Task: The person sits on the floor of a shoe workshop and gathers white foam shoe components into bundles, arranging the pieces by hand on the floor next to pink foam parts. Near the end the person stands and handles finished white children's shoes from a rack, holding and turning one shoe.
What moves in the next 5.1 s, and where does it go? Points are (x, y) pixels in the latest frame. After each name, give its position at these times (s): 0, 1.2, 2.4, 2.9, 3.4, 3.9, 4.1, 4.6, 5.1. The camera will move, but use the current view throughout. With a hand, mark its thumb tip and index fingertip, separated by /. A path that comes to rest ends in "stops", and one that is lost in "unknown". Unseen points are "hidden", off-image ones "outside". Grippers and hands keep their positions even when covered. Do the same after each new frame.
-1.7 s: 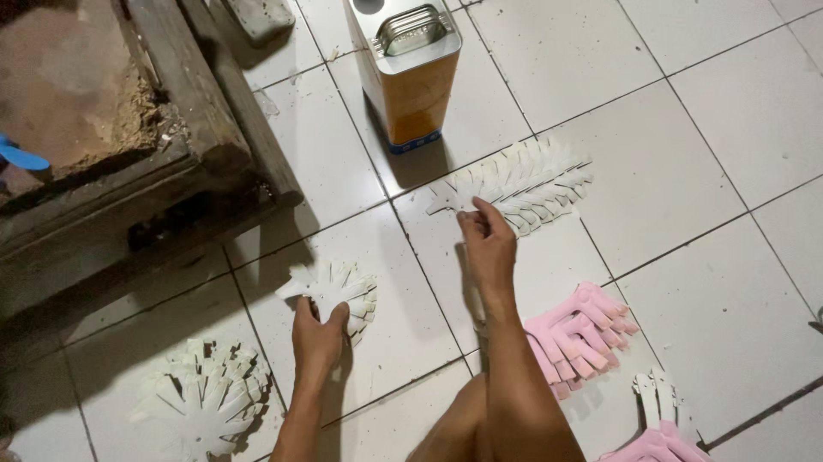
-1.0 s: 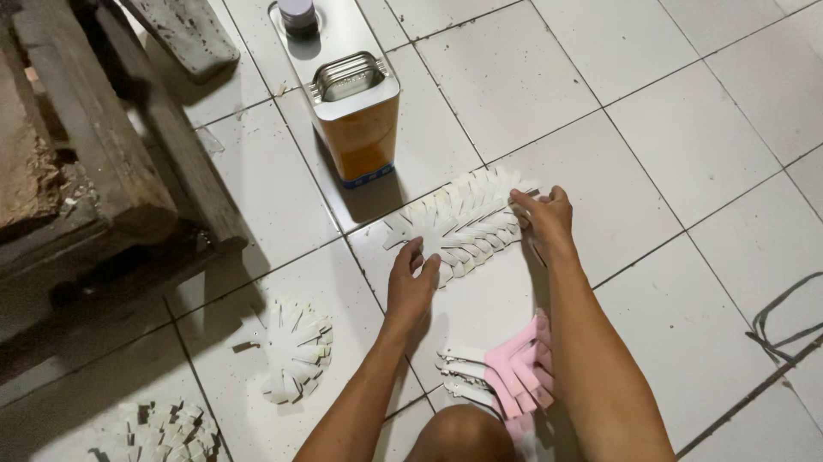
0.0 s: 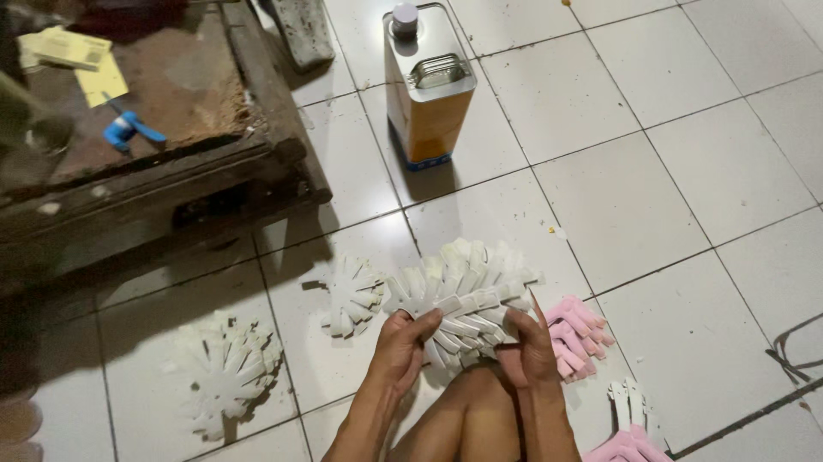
long stack of white foam shoe pieces: (460, 302) (431, 360) (412, 362) (411, 356) (406, 368) (426, 316) (436, 272) (428, 267) (424, 266)
small stack of white foam shoe pieces: (350, 294) (350, 294) (350, 294) (350, 294) (350, 294) (350, 294) (350, 294) (347, 284) (324, 291)
left hand: (433, 313)/(432, 312) (410, 374)/(425, 375) (407, 377)/(420, 376) (401, 366)/(421, 357) (389, 372)/(403, 371) (427, 329)/(432, 312) (382, 288)/(371, 275) (359, 307)/(338, 301) (353, 301)/(324, 291)
right hand: (509, 314)/(509, 281) (482, 365)/(456, 358) (462, 377)/(457, 373) (467, 381)/(459, 374) (508, 354)/(492, 347) (447, 335)/(449, 318) (454, 283)/(456, 268) (446, 267)/(483, 258) (438, 278)/(446, 262)

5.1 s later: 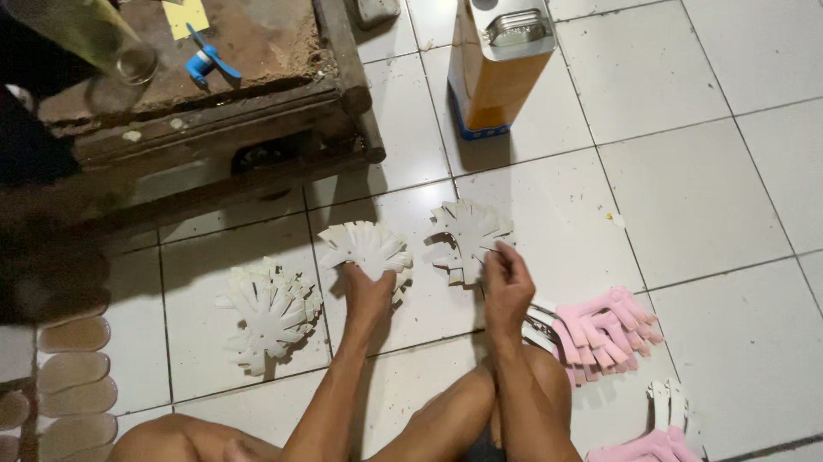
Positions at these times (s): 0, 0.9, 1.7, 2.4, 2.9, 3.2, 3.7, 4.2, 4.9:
small stack of white foam shoe pieces: (368, 253) (470, 217) (472, 232) (472, 232) hidden hidden hidden hidden hidden
round stack of white foam shoe pieces: (270, 314) (270, 314) (270, 303) (325, 302) (475, 226) (479, 223) (472, 220) (477, 220) (479, 223)
left hand: (397, 265)/(369, 253) (485, 241)/(456, 228) (283, 314)/(263, 313) (316, 297)/(330, 292) (488, 241)/(460, 241) (484, 238)/(461, 240) (491, 251)/(455, 234) (499, 234)/(474, 231) (478, 206)/(487, 213)
right hand: (486, 252)/(495, 237) (483, 224)/(517, 218) (273, 321)/(319, 282) (322, 315)/(379, 262) (492, 232)/(525, 230) (526, 210)/(509, 220) (497, 227)/(516, 205) (507, 230)/(522, 217) (561, 238)/(551, 225)

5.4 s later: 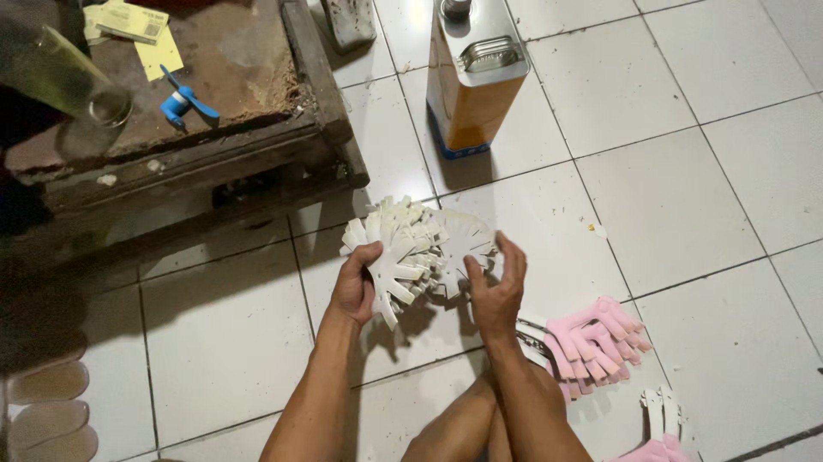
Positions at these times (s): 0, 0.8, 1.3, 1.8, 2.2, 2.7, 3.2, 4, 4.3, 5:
long stack of white foam shoe pieces: (463, 246) (431, 248) (431, 248) (444, 251) (472, 262) (464, 254) (467, 254) (506, 226) (521, 233) (507, 226)
round stack of white foam shoe pieces: (392, 254) (372, 263) (335, 266) (373, 280) (466, 255) (459, 252) hidden hidden hidden hidden
left hand: (379, 242)/(404, 230) (346, 254)/(372, 232) (307, 269)/(329, 245) (349, 278)/(372, 264) (463, 249)/(446, 250) (411, 239)/(431, 243) (456, 259)/(461, 258) (506, 263)/(467, 234) (524, 259)/(489, 203) (483, 260)/(447, 222)
right hand: (468, 258)/(500, 233) (417, 229)/(408, 224) (439, 214)/(438, 210) (465, 251)/(479, 233) (504, 236)/(488, 232) (470, 269)/(477, 251) (505, 262)/(504, 248) (535, 245)/(517, 236) (565, 246)/(542, 248) (611, 390)/(587, 327)

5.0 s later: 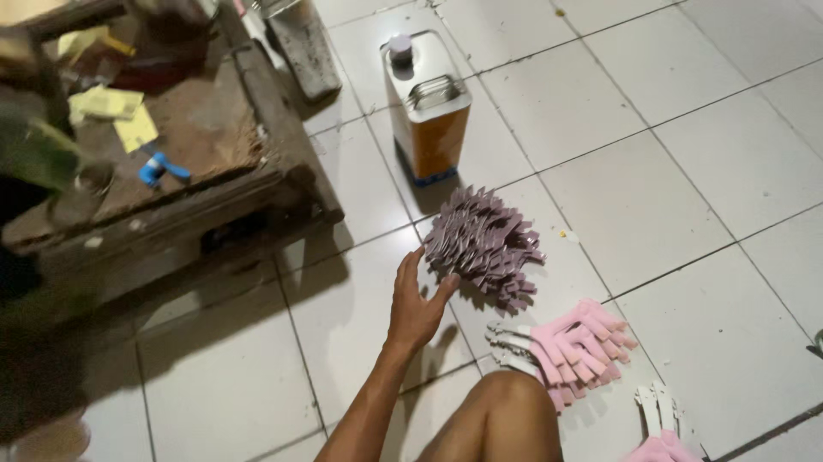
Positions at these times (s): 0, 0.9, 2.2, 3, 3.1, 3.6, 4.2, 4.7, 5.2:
left hand: (456, 279)/(420, 248) outside unknown
right hand: (567, 384)/(538, 327) outside unknown

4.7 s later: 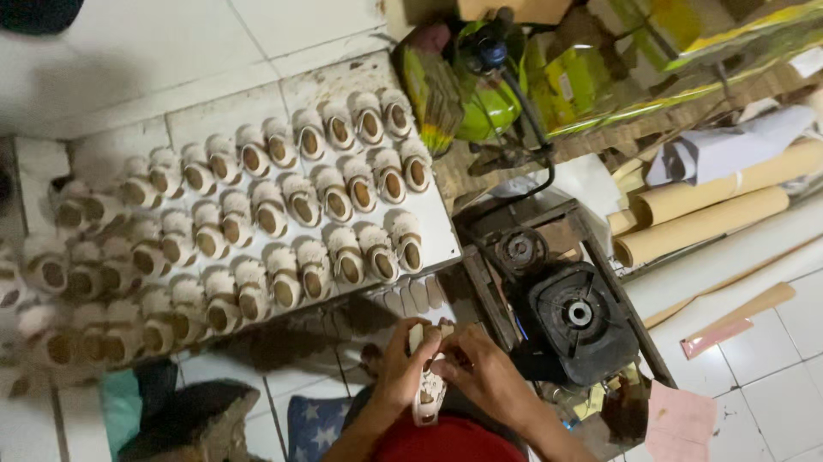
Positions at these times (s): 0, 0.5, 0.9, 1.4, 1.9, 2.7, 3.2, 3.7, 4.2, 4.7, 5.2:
white child's shoe: (428, 376) (432, 376) (429, 367) (414, 385) (386, 361) (359, 375) (413, 351) (419, 367) (417, 399) (454, 361) outside
brown wooden shoe last: (437, 342) (446, 355) (430, 341) (441, 358) (533, 391) (435, 230) stops
brown wooden shoe last: (411, 253) (411, 253) (411, 253) (411, 253) (411, 253) (411, 253) (411, 253) (411, 253) (411, 253) (390, 257) (362, 262)
left hand: (432, 332)/(428, 323) (424, 335)/(434, 326) (439, 354)/(428, 318) (405, 318)/(425, 332) (372, 309)/(376, 306) (345, 377)/(342, 325) (386, 314)/(398, 312) (410, 340)/(412, 332) (416, 380)/(434, 347) (443, 264)/(427, 251) (395, 243)/(399, 232)
right hand: (439, 371)/(443, 352) (484, 397)/(486, 395) (458, 365)/(456, 341) (442, 375)/(454, 368) (533, 390)/(534, 331) (420, 242)/(439, 207) (451, 354)/(454, 305) (434, 351)/(459, 298) (451, 375)/(437, 344) (511, 381)/(504, 357) (699, 440)/(687, 414)

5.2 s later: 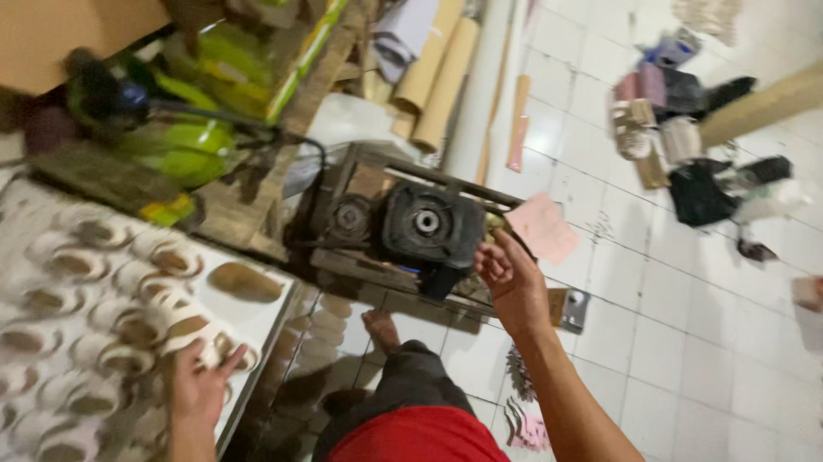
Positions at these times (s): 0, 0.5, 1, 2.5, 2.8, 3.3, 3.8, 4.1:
white child's shoe: (631, 128) (521, 158) stops
white child's shoe: (203, 336) (161, 460) outside outside outside outside outside outside
brown wooden shoe last: (153, 411) outside outside (191, 335) (193, 325) (170, 360) stops
left hand: (200, 338)/(198, 324) outside/(138, 410) (209, 446)/(237, 429) outside outside outside/(206, 418) (151, 460)/(215, 413) (165, 452)/(228, 406)
right hand: (513, 247)/(499, 235) (251, 380)/(236, 352) outside/(267, 451) (207, 345)/(184, 318) (209, 337)/(188, 323) (250, 419)/(241, 405) (271, 418)/(251, 411) (264, 397)/(240, 373)

